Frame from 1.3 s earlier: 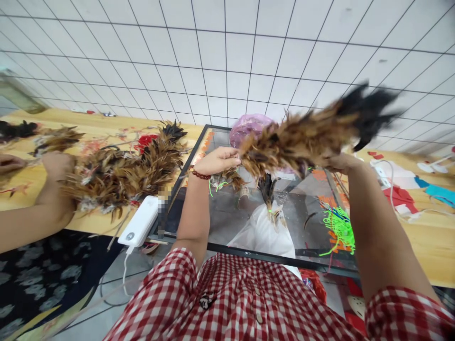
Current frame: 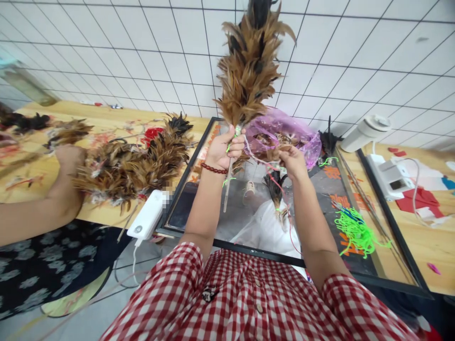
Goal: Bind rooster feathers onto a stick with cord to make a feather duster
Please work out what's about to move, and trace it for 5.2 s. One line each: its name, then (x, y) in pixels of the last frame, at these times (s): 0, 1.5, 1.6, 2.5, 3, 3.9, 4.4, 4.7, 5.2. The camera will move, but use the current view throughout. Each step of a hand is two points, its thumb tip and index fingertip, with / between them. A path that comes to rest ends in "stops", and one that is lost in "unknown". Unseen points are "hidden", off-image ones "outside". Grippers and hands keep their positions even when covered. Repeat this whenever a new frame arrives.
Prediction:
brown and black feather duster on a stick: (249, 68) (270, 86) (267, 80) (270, 88) (318, 119) (303, 159) (272, 83) (263, 79) (243, 76)
thin red binding cord: (283, 197) (276, 196) (272, 193) (302, 215) (304, 209) (348, 193) (312, 200) hidden hidden
left hand: (233, 124)/(241, 129) (262, 133)/(257, 146) (263, 129)/(259, 145) (262, 139)/(258, 147) (270, 159)/(266, 156) (257, 164)/(255, 167) (250, 132)/(243, 143) (243, 130)/(238, 142) (235, 125)/(235, 136)
right hand: (276, 151)/(279, 151) (263, 141)/(265, 147) (265, 140)/(265, 145) (272, 152)/(273, 159) (268, 141)/(269, 145) (321, 137)/(329, 146) (285, 155)/(291, 158) (243, 146)/(246, 150) (244, 149)/(247, 159)

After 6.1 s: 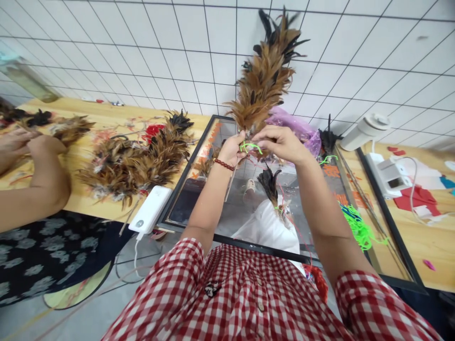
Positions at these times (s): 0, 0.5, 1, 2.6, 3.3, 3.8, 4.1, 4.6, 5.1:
brown and black feather duster on a stick: (264, 81) (281, 78) (266, 80) (241, 57) (216, 63) (227, 68) (269, 68) (280, 70) (246, 70)
thin red binding cord: hidden hidden (303, 213) (329, 199) (258, 198) (263, 199) (272, 203) stops
small brown feather tuft with green tie: (256, 145) (261, 133) hidden hidden hidden hidden hidden hidden hidden
small brown feather tuft: hidden hidden hidden hidden (234, 163) (263, 148) (262, 145) (262, 138) (280, 146)
left hand: (245, 131)/(246, 138) (260, 132)/(253, 142) (253, 135)/(247, 140) (236, 121)/(228, 132) (217, 106)/(227, 122) (229, 115)/(234, 126) (249, 128)/(249, 137) (265, 129)/(257, 140) (249, 121)/(246, 135)
right hand: (260, 142)/(254, 142) (263, 132)/(260, 127) (271, 142)/(272, 151) (301, 186)/(306, 186) (237, 171)/(236, 171) (264, 145)/(260, 145) (260, 132)/(256, 135) (257, 130)/(258, 125) (286, 134)/(292, 137)

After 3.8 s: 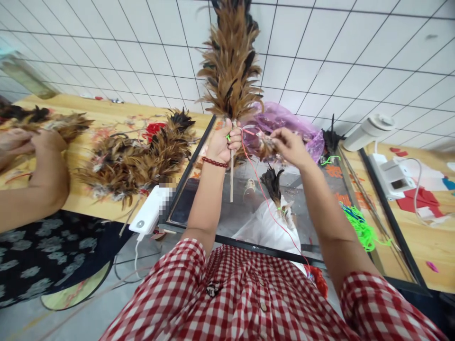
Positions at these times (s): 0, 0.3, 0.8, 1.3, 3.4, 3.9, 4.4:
brown and black feather duster on a stick: (231, 64) (275, 65) (286, 67) (251, 66) (345, 124) (317, 156) (262, 83)
thin red binding cord: (267, 199) (275, 204) (275, 202) (277, 202) (316, 210) (320, 201) (348, 214)
small brown feather tuft: (266, 147) (266, 144) (266, 137) (283, 145) hidden hidden hidden
left hand: (232, 114)/(237, 125) (252, 127)/(252, 136) (270, 128)/(260, 139) (253, 119)/(250, 134) (274, 158)/(274, 158) (265, 156)/(274, 148) (251, 124)/(236, 133)
right hand: (267, 144)/(263, 144) (264, 131)/(260, 134) (261, 129)/(262, 124) (290, 133)/(296, 136) (279, 136)/(279, 140) (300, 140)/(304, 139) (328, 166)/(331, 168)

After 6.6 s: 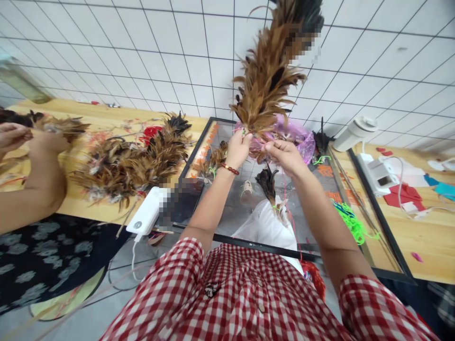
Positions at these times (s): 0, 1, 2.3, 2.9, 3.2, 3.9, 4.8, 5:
brown and black feather duster on a stick: (270, 74) (305, 121) (240, 72) (278, 78) (259, 78) (338, 107) (256, 55) (202, 54)
thin red binding cord: (293, 216) (344, 199) (262, 197) (273, 202) (274, 200) (303, 199) (338, 204) (327, 198)
small brown feather tuft: hidden hidden (265, 145) (260, 135) hidden hidden hidden hidden
left hand: (252, 135)/(248, 138) (246, 149)/(243, 144) (238, 121)/(239, 131) (261, 132)/(256, 140) (255, 132)/(249, 139) (265, 152)/(267, 144) (237, 121)/(230, 130) (207, 113)/(214, 120)
right hand: (260, 147)/(263, 153) (317, 141)/(322, 145) (275, 140)/(272, 140) (259, 130)/(256, 132) (264, 128)/(265, 130) (262, 132)/(266, 134) (306, 161)/(316, 164) (294, 173)/(297, 175)

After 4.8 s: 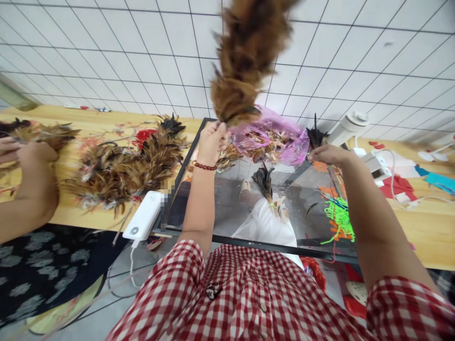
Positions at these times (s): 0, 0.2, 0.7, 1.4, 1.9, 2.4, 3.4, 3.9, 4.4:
brown and black feather duster on a stick: (245, 55) (191, 56) (205, 57) (255, 69) (259, 68) (271, 80) (289, 147) (199, 62) (205, 65)
thin red binding cord: (333, 199) (322, 194) (252, 188) (259, 192) (266, 191) (302, 205) (343, 191) (289, 177) (260, 196)
small brown feather tuft: hidden hidden (226, 159) (246, 134) hidden hidden hidden hidden hidden
left hand: (230, 121)/(223, 131) (200, 114)/(206, 122) (207, 112)/(218, 119) (244, 122)/(244, 134) (249, 132)/(244, 138) (252, 141)/(251, 143) (234, 158)/(235, 157) (207, 109)/(207, 126) (208, 103)/(216, 121)
right hand: (301, 158)/(311, 161) (289, 171)/(293, 173) (225, 171)/(224, 170) (252, 132)/(249, 135) (255, 122)/(256, 122) (258, 133)/(259, 137) unknown

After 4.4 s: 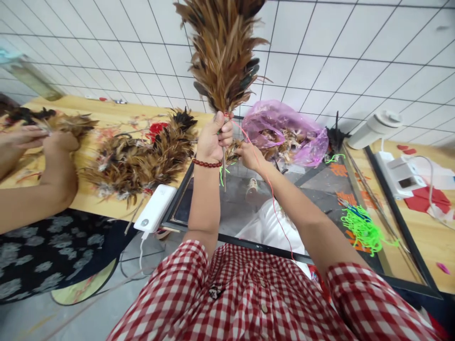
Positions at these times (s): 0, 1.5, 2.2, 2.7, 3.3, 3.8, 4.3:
brown and black feather duster on a stick: (223, 52) (289, 56) (295, 48) (282, 62) (339, 110) (319, 143) (228, 46)
thin red binding cord: (273, 199) (281, 199) (294, 218) (308, 204) (312, 205) (401, 174) (347, 187)
small brown feather tuft with green tie: (231, 154) (261, 146) hidden hidden hidden hidden hidden
left hand: (224, 96)/(231, 116) (266, 121)/(263, 136) (276, 130)/(265, 135) (272, 134)/(263, 137) (271, 148)/(275, 133) (257, 156)/(251, 155) (228, 109)/(226, 124)
right hand: (240, 157)/(235, 156) (268, 131)/(262, 137) (266, 128)/(274, 131) (276, 141)/(278, 143) (274, 123)/(275, 124) (361, 125)/(361, 130) (321, 177)/(327, 178)

